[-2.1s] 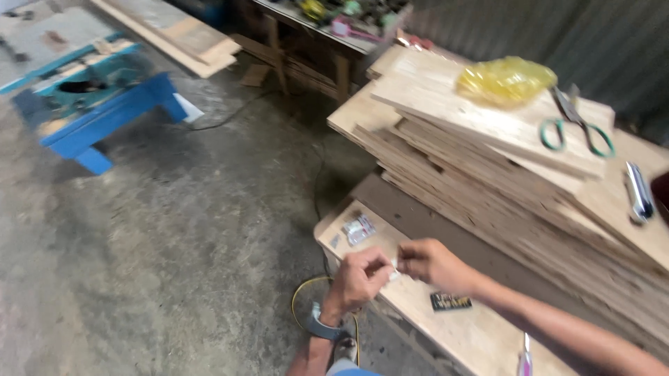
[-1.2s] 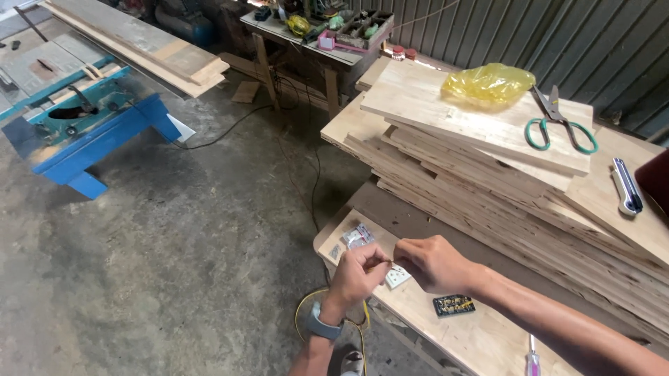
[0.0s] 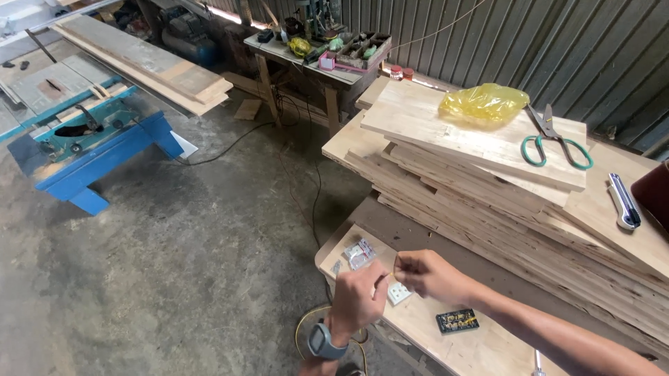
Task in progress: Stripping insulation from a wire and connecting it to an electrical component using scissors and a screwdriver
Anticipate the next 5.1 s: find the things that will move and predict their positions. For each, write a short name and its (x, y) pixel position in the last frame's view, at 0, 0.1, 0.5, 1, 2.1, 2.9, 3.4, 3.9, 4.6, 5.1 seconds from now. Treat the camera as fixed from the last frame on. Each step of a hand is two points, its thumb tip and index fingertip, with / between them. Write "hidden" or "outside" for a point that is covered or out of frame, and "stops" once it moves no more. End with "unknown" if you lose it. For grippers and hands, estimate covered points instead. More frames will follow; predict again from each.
yellow electrical wire: (314, 309) (314, 308) (362, 318) (383, 328) (435, 291) (494, 236) (532, 196) (504, 201) (499, 171) (526, 187)
left hand: (385, 273)/(386, 279) (385, 269)/(386, 278) (376, 251)/(379, 252) (403, 264)/(406, 263) (469, 223)/(467, 227) (572, 143)/(574, 148) (579, 116)/(576, 122) (591, 136)/(569, 109) (522, 189)/(523, 199) (538, 196)/(515, 176)
right hand: (398, 277)/(404, 281) (401, 275)/(404, 281) (407, 257)/(401, 237) (411, 266)/(417, 270) (469, 231)/(458, 237) (570, 143)/(566, 146) (608, 127)/(596, 129) (614, 81)/(601, 87) (593, 127)/(605, 127) (576, 293)/(587, 285)

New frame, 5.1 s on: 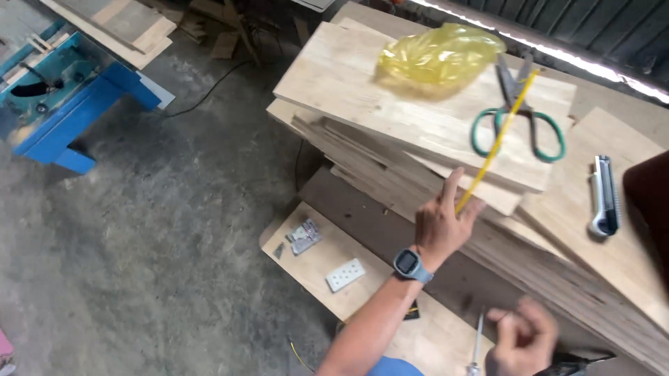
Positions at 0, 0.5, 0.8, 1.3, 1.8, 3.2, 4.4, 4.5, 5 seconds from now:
yellow electrical wire: (479, 178) (458, 208) stops
small clear plastic packet: (303, 237) (307, 228) (342, 238) (429, 115) (426, 115) (431, 79) (438, 292) (439, 314) (439, 314)
white electrical plug: hidden hidden hidden hidden (423, 118) (415, 95) (406, 72) (406, 72) (387, 71)
purple-handled screwdriver: (476, 355) (476, 355) (476, 355) (476, 355) (476, 355) (476, 355) (476, 355) (479, 346) (493, 304)
left hand: (478, 202)/(457, 170) (315, 239)/(300, 223) (350, 234)/(345, 222) (443, 90)/(441, 89) (436, 88)/(434, 99) (416, 79)/(413, 75) (405, 65)/(403, 63) (405, 67)/(400, 65) (374, 56)/(388, 48)
right hand: (510, 314)/(524, 308) (455, 340)/(462, 326) (378, 266)/(388, 245) (447, 94)/(447, 107) (438, 99)/(437, 104) (439, 91)/(440, 89) unknown

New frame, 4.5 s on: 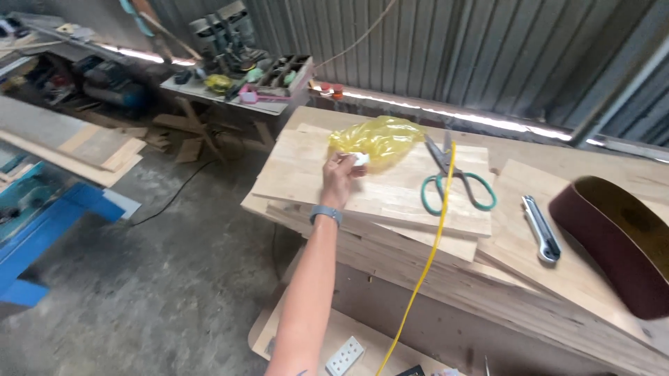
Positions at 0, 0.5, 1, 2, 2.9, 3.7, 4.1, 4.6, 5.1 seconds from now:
white electrical plug: (359, 159) (343, 159) (343, 171) (359, 155) (358, 154) (361, 156) (366, 156) (371, 160) (373, 162)
purple-handled screwdriver: outside (484, 334) (486, 289) (404, 190) (406, 174) (418, 173) (421, 178) (422, 191) (420, 203)
left hand: (357, 155)/(353, 154) (330, 150)/(340, 142) (344, 164)/(341, 159) (355, 157)/(353, 152) (354, 155)/(352, 152) (356, 157)/(356, 153) (360, 158)/(363, 154) (366, 160)/(368, 158) (369, 160)/(372, 160)

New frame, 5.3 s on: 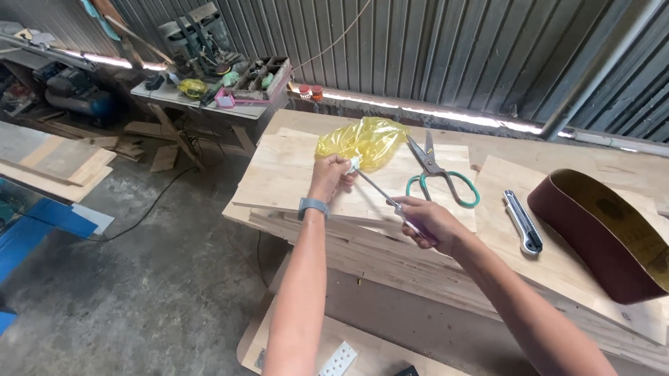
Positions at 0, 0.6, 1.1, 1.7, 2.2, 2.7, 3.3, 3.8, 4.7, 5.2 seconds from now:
white electrical plug: (353, 164) (354, 166) (351, 165) (349, 168) (349, 168) (358, 177) stops
purple-handled screwdriver: (396, 205) (397, 210) (383, 214) (378, 211) (403, 205) (397, 140) (356, 138) (351, 134) stops
left hand: (351, 163)/(351, 163) (351, 166)/(351, 164) (348, 164)/(349, 164) (347, 166)/(347, 167) (348, 166)/(347, 167) (354, 169)/(356, 176) (360, 185)/(356, 174) stops
right hand: (403, 207)/(392, 198) (393, 224)/(402, 206) (394, 214)/(380, 202) (386, 230)/(378, 211) (420, 205)/(427, 203) (381, 156)/(397, 126) (338, 103)/(361, 97) (356, 107)/(340, 84) (337, 105)/(341, 87) (352, 111)/(331, 91)

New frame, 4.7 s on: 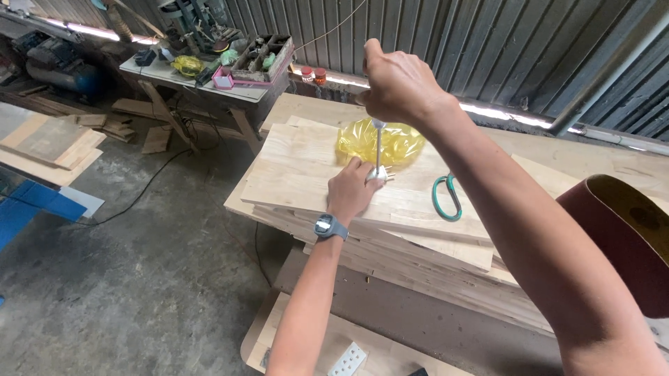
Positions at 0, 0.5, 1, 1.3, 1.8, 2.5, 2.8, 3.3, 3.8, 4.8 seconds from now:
purple-handled screwdriver: (378, 125) (376, 129) (378, 125) (383, 122) (378, 131) (383, 130) (385, 123) (389, 117) (417, 147) (413, 186)
left hand: (384, 181)/(374, 171) (384, 180)/(374, 170) (384, 180)/(374, 170) (384, 179)/(374, 171) (382, 139)/(389, 143) (391, 141)/(379, 147) (387, 181)/(374, 169) (380, 181)/(377, 169) (381, 182)/(384, 168) (382, 187)/(383, 171)
right hand: (366, 96)/(373, 75) (384, 104)/(360, 79) (366, 93)/(379, 79) (355, 82)/(392, 88) (380, 103)/(363, 81) (379, 86)/(385, 79) (364, 89)/(385, 70) (373, 118)/(374, 120) (408, 169)/(411, 169) (390, 182)/(394, 177)

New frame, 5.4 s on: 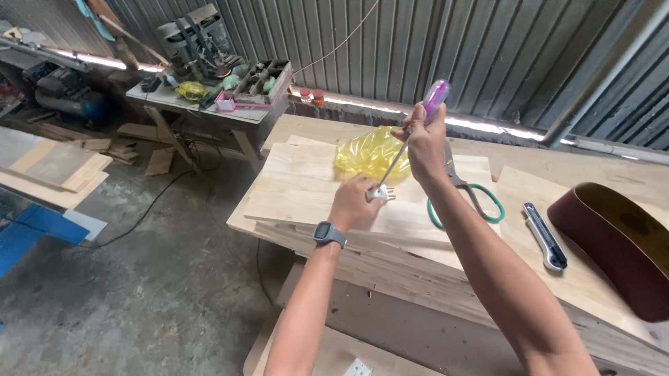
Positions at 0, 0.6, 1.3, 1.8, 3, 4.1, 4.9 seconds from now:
purple-handled screwdriver: (412, 136) (391, 139) (391, 141) (381, 147) (381, 143) (392, 147) (477, 174)
right hand: (423, 104)/(416, 106) (385, 124)/(391, 119) (377, 107)/(387, 115) (355, 99)/(391, 111) (392, 114)/(380, 105) (392, 126)/(389, 104) (487, 174)/(497, 179)

